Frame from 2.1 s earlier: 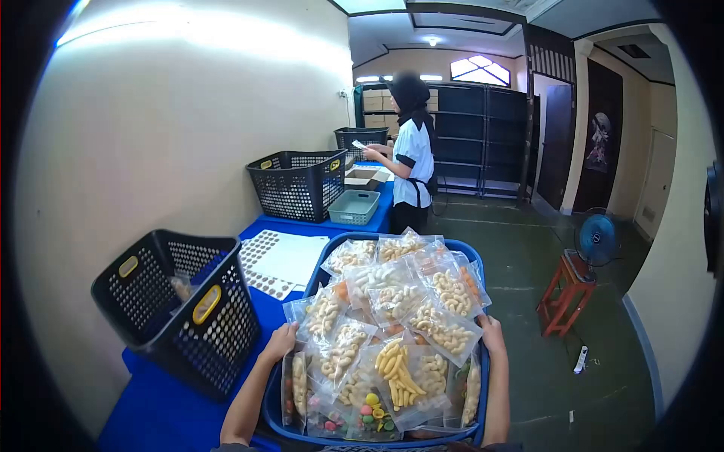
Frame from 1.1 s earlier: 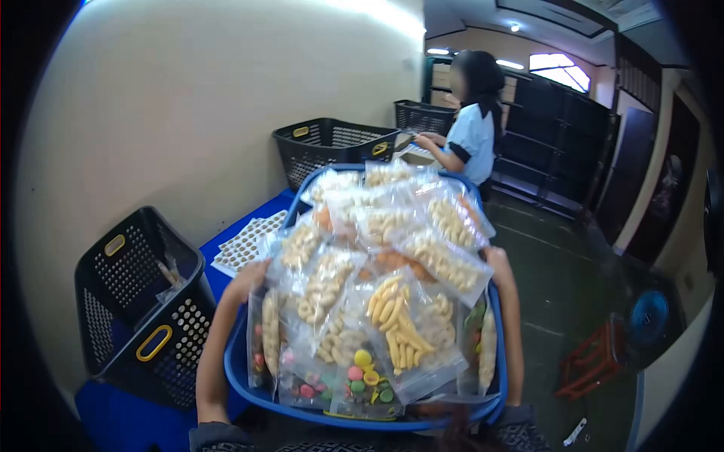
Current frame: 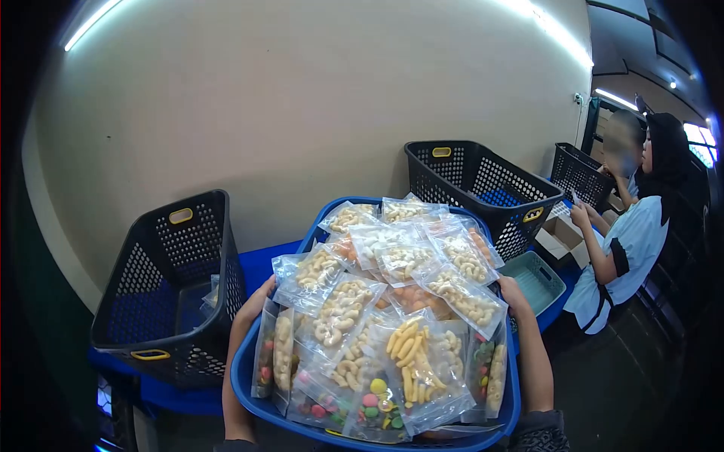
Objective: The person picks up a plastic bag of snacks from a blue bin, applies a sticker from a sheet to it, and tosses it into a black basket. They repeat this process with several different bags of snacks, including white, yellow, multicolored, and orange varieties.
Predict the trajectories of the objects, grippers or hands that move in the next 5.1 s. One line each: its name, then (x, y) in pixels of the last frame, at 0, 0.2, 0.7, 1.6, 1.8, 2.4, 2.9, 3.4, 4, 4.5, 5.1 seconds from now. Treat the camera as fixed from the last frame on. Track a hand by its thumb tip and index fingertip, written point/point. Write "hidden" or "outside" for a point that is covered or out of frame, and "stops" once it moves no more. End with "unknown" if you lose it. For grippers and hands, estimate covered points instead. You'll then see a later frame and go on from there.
blue plastic basket full of snack bags: (382, 322) (386, 326) (603, 252) stops
black perforated basket with yellow handles: (170, 288) (170, 288) (170, 288) (170, 288) (166, 297) (146, 282) (139, 282) (156, 292) (156, 276) (170, 280) (189, 280)
clear bag of yellow stick snacks: (414, 360) (410, 360) (647, 238) stops
left hand: (276, 283)/(292, 291) (265, 318)/(281, 325) (217, 425)/(230, 433) outside (96, 413)/(97, 403) (94, 319)/(104, 310) (89, 311)/(102, 298) (64, 305)/(81, 286) (66, 296)/(81, 289) (88, 295)/(101, 296) (143, 318)/(155, 320)
right hand: (493, 271)/(483, 281) (501, 272)/(481, 279) (434, 394)/(426, 399) (168, 336)/(168, 321) (209, 310)/(220, 298) (172, 298)/(191, 275) (145, 304)/(168, 281) (205, 303)/(224, 263) (146, 275)/(160, 262) (157, 308)/(166, 288) (214, 334)/(233, 302)

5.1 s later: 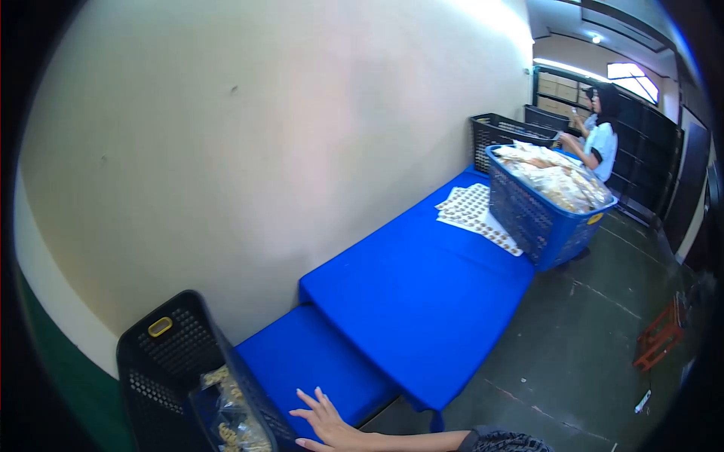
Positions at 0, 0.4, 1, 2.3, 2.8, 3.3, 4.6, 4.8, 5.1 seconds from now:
blue plastic basket full of snack bags: (546, 206) (546, 206) (546, 206) (546, 206) (537, 196) (540, 196) (543, 188) stops
clear bag of yellow stick snacks: (583, 183) (583, 183) (583, 183) (583, 183) (576, 197) (578, 192) (580, 184) (578, 183) (573, 185)
left hand: (208, 450)/(216, 445) (365, 417)/(371, 411) (566, 266)/(553, 258) (488, 148)/(476, 153) (489, 166)/(483, 174) (496, 164)/(489, 168) (505, 156)/(497, 158) (510, 154)/(502, 155) (513, 154)/(505, 156)
right hand: (304, 442)/(299, 413) (553, 374)/(561, 353) (627, 329)/(633, 318) (560, 148)/(561, 153) (550, 154)/(551, 163) (551, 156)/(552, 161) (539, 153)/(536, 156) (538, 150)/(534, 153) (531, 150)/(527, 153)

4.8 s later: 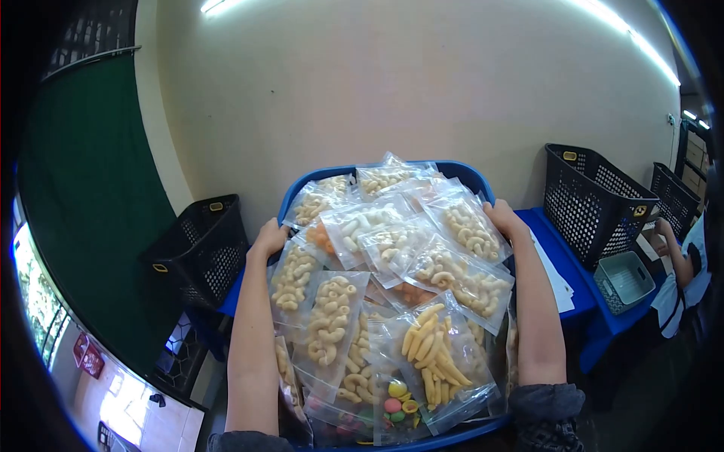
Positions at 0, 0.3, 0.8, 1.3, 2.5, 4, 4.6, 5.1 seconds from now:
blue plastic basket full of snack bags: (390, 299) (392, 298) (391, 299) (390, 304) (385, 301) (388, 302) (381, 299) (420, 332)
clear bag of yellow stick snacks: (432, 355) (446, 345) (443, 347) (429, 354) (432, 356) (435, 345) (438, 340) (441, 344)
left hand: (288, 224)/(284, 226) (278, 227)/(270, 230) (277, 227)/(269, 228) (291, 221)/(287, 223) (294, 233)/(290, 238) (281, 240)/(277, 238) (287, 246)/(285, 248) (282, 176)/(274, 165)
right hand: (485, 204)/(493, 209) (473, 202)/(479, 207) (474, 205)/(481, 209) (488, 210)/(498, 215) (483, 223)/(492, 231) (474, 207)/(484, 214) (465, 217)/(475, 223) (452, 163)/(460, 161)

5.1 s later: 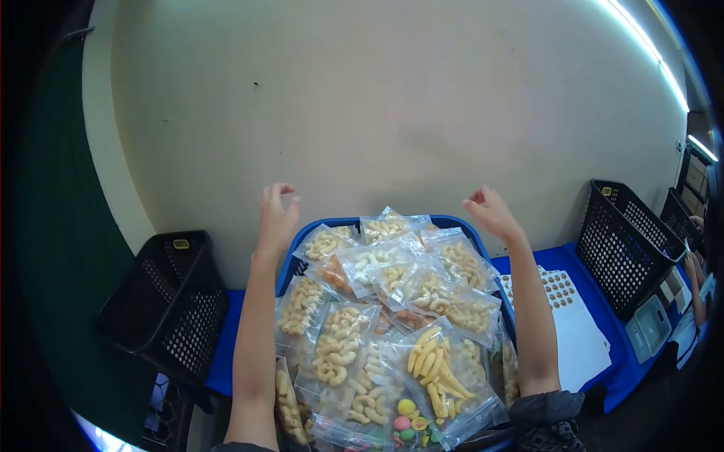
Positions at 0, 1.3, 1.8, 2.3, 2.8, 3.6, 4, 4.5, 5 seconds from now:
clear bag of white snacks: (371, 261) (485, 281) (544, 432) outside (599, 403) (553, 359) (575, 352) (564, 335) (560, 337)
left hand: (298, 208)/(290, 195) (474, 435)/(501, 361) outside outside (611, 408)/(607, 394) (577, 347)/(571, 344) (600, 336)/(589, 337) (590, 319)/(576, 321) (587, 322)/(572, 325)
right hand: (466, 205)/(474, 201) (518, 414)/(576, 290) unknown

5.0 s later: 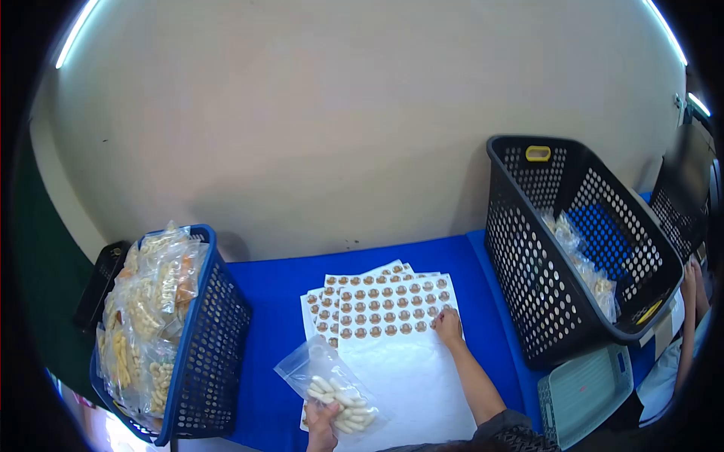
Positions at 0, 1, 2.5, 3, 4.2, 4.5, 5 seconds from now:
clear bag of white snacks: (330, 391) (363, 402) (390, 414) (397, 416) (401, 417) (405, 410) (405, 407)
round brown sticker: (434, 324) (435, 323) (399, 414) (402, 417) stops
left hand: (333, 403)/(326, 389) (373, 420)/(358, 397) (396, 418)/(382, 404) (397, 422)/(387, 408) (399, 427)/(388, 425) (404, 425)/(399, 414) (408, 429)/(395, 415)
right hand: (437, 318)/(440, 318) (438, 321)/(442, 319) (413, 412)/(417, 392) (402, 415)/(406, 420) (407, 427)/(405, 417) (407, 417)/(410, 414) (408, 423)/(410, 421)

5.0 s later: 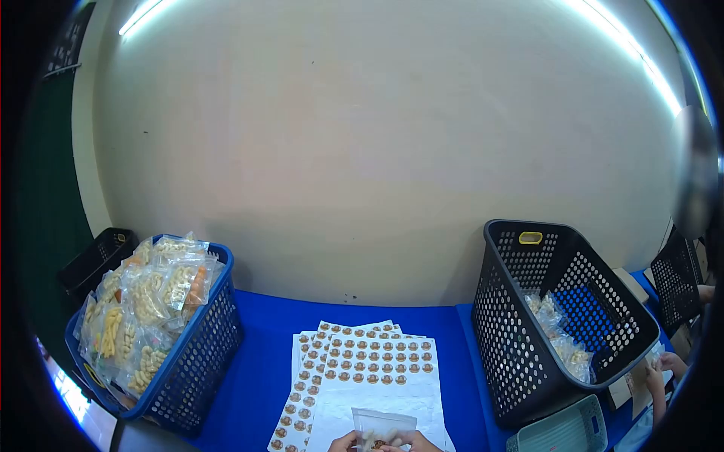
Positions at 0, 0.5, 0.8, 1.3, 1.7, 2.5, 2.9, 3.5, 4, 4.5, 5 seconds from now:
clear bag of white snacks: (381, 433) (372, 437) (372, 436) (388, 429) (375, 444) (369, 446) (361, 427) hidden hidden hidden hidden
round brown sticker: (379, 445) hidden hidden hidden hidden outside (366, 437) hidden hidden hidden hidden
clear bag of yellow stick snacks: (110, 331) (110, 331) (110, 331) (110, 331) (110, 331) (110, 331) (110, 331) (110, 331) (110, 331) (99, 317) (91, 304)
left hand: (381, 451)/(370, 441) (376, 446)/(367, 427) (376, 446)/(368, 426) outside/(367, 422) (366, 435)/(366, 429) (360, 433)/(367, 426) (359, 432)/(354, 423) (339, 430)/(330, 415) (249, 420)/(238, 409) unknown
right hand: (382, 446)/(383, 446) outside/(380, 437) outside/(377, 436) (383, 440)/(387, 437) outside/(371, 450) (385, 436)/(389, 434) outside/(379, 446) (418, 428)/(428, 394) outside/(372, 440) unknown

